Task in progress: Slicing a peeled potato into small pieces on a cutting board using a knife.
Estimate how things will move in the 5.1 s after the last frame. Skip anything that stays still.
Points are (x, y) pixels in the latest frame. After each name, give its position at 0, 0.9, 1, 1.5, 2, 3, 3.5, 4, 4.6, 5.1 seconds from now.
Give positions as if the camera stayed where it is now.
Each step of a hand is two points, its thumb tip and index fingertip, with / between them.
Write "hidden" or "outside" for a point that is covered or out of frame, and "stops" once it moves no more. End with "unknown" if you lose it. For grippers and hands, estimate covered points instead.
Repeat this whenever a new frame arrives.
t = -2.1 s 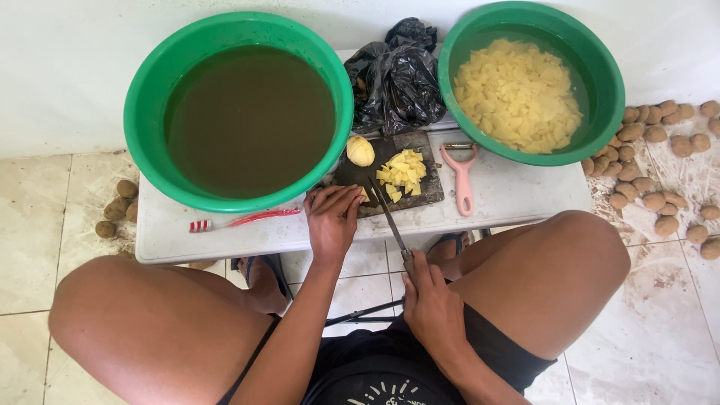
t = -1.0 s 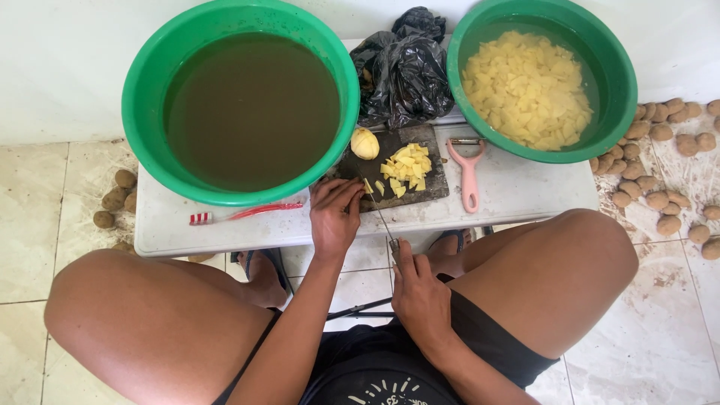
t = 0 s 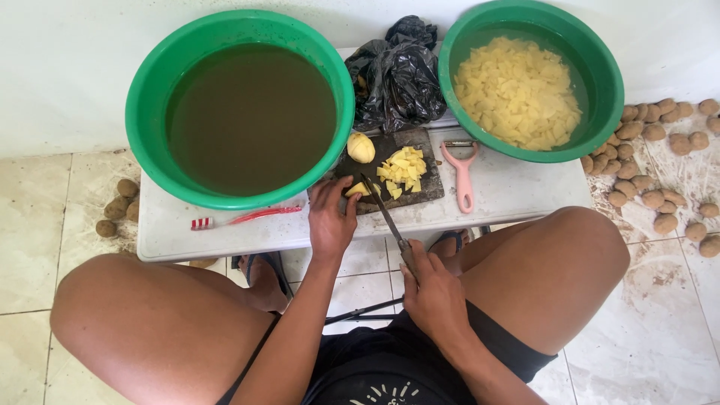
kitchen knife: (395, 231) (387, 234) (387, 234) (384, 229) (387, 228) (430, 231) (434, 237) (415, 232) (413, 231) (409, 231)
left hand: (357, 193)/(350, 178) (354, 192)/(353, 185) (352, 192)/(353, 185) (352, 192)/(353, 185) (358, 193)/(354, 185) (404, 202)/(397, 187) (355, 194)/(355, 186) (359, 197)/(354, 188) (362, 203)/(358, 184) (361, 200)/(360, 189)
right hand: (405, 270)/(411, 240) (403, 272)/(403, 241) (404, 271)/(401, 241) (402, 264)/(398, 236) (396, 260)/(397, 233) (460, 268)/(448, 242) (448, 270)/(450, 238) (427, 269)/(432, 236) (424, 269)/(429, 236) (423, 270)/(426, 238)

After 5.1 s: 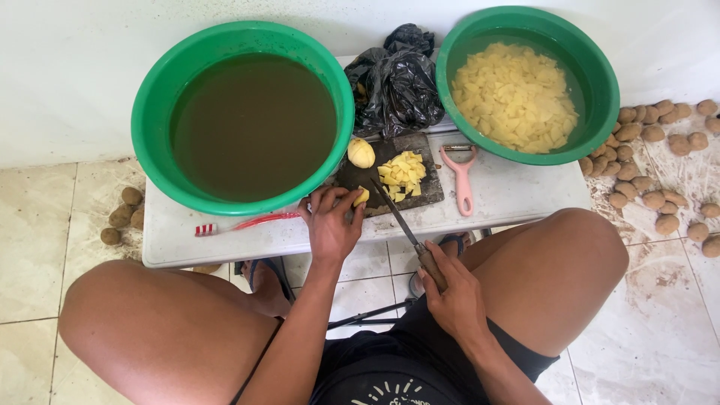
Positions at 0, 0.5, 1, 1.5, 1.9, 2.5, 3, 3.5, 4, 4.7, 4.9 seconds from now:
kitchen knife: (409, 234) (408, 235) (409, 233) (406, 231) (402, 237) (392, 222) (409, 234) (399, 234) (397, 232) (395, 230) (391, 219)
left hand: (362, 204)/(360, 194) (370, 205)/(362, 192) (352, 193)/(357, 185) (356, 190)/(359, 184) stops
right hand: (424, 273)/(427, 241) (421, 272)/(427, 242) (421, 271)/(427, 240) (421, 269)/(424, 239) (418, 271)/(417, 240) (413, 257)/(403, 229) (422, 272)/(424, 241) (418, 269)/(413, 239) (417, 267)/(409, 239) (417, 264)/(406, 237) (413, 254)/(402, 228)

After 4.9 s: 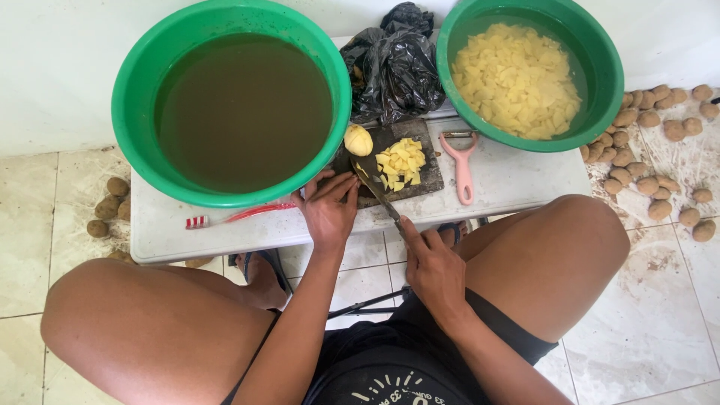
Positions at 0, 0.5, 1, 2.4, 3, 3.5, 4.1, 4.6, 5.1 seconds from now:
kitchen knife: (389, 209) (395, 220) (406, 225) (412, 221) (399, 225) (398, 226) (402, 227) (409, 224) (402, 226)
right hand: (412, 245)/(400, 218) (414, 255)/(407, 227) (429, 263)/(421, 234) (425, 258)/(428, 228) (416, 258)/(413, 231) (415, 256)/(409, 233) (424, 264)/(416, 234) (418, 261)/(427, 232) (417, 268)/(421, 238)

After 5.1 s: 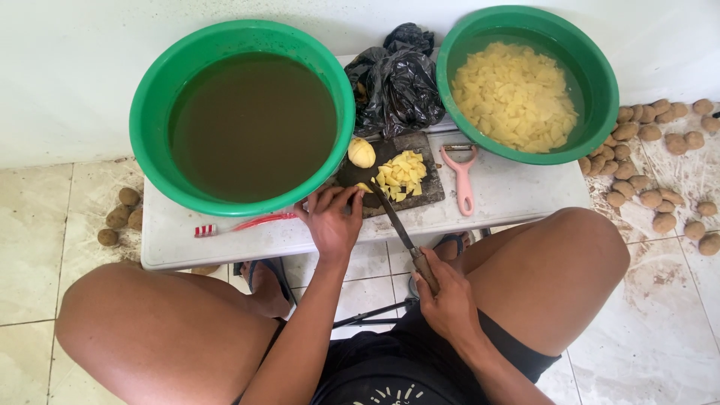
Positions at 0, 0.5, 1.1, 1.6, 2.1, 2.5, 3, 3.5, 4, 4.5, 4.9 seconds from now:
right hand: (419, 278)/(422, 248) (419, 278)/(423, 248) (406, 277)/(414, 245) (398, 274)/(407, 244) (414, 287)/(421, 254) (406, 286)/(414, 253) (409, 289)/(417, 257) (405, 288)/(413, 256) (410, 290)/(417, 260) (405, 288)/(412, 255) (406, 291)/(412, 261)

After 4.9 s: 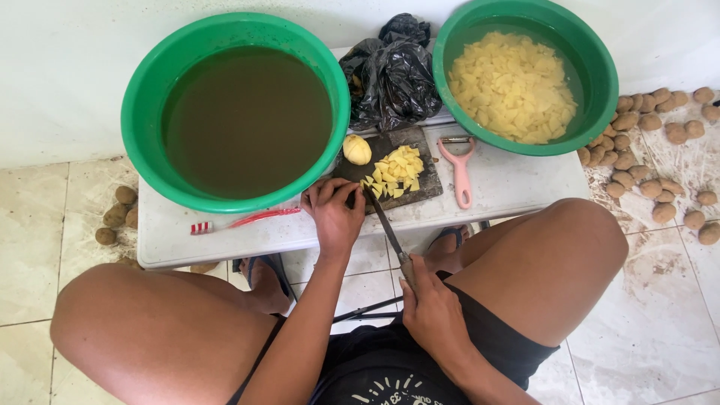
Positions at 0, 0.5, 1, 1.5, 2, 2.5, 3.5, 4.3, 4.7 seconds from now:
kitchen knife: (394, 241) (387, 233) (393, 238) (385, 233) (395, 232) (405, 224) (478, 191) (461, 197) (449, 203)
peeled potato wedge: (357, 150) (357, 150) (357, 150) (357, 150) (357, 150) (357, 150) (359, 149) (355, 170) (350, 179)
left hand: (358, 188)/(358, 188) (357, 190)/(358, 187) (356, 188)/(357, 189) (353, 189)/(356, 189) (355, 189)/(356, 190) (342, 199)/(342, 187) (362, 174)/(353, 144) (356, 181)/(354, 166) (358, 192)/(341, 169)
right hand: (404, 285)/(410, 255) (397, 279)/(404, 247) (404, 285)/(411, 253) (398, 281)/(404, 247) (407, 282)/(414, 250) (424, 267)/(425, 233) (499, 233)/(498, 205) (481, 232)/(480, 206) (460, 244)/(466, 211)

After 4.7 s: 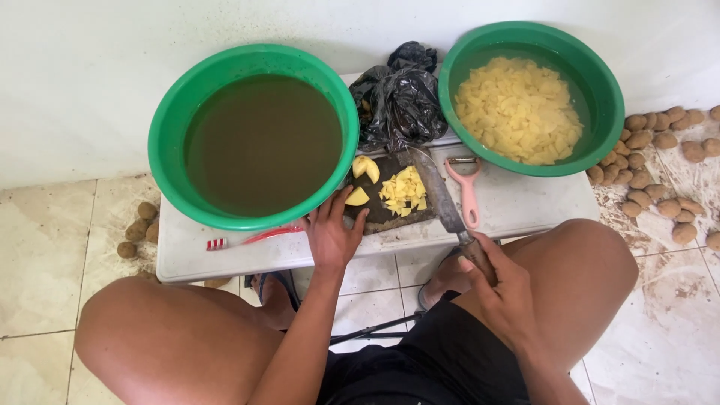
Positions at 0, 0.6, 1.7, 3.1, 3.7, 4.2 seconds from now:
kitchen knife: (453, 222) (415, 235) (388, 235) (390, 242) (397, 242) (390, 241)
left hand: (365, 210)/(349, 188) (357, 204)/(352, 191) (364, 206)/(365, 202) stops
right hand: (465, 262)/(471, 230) (428, 275)/(433, 254) (397, 279)/(405, 247) (399, 286)/(406, 254) (406, 287)/(412, 256) (399, 286)/(406, 253)

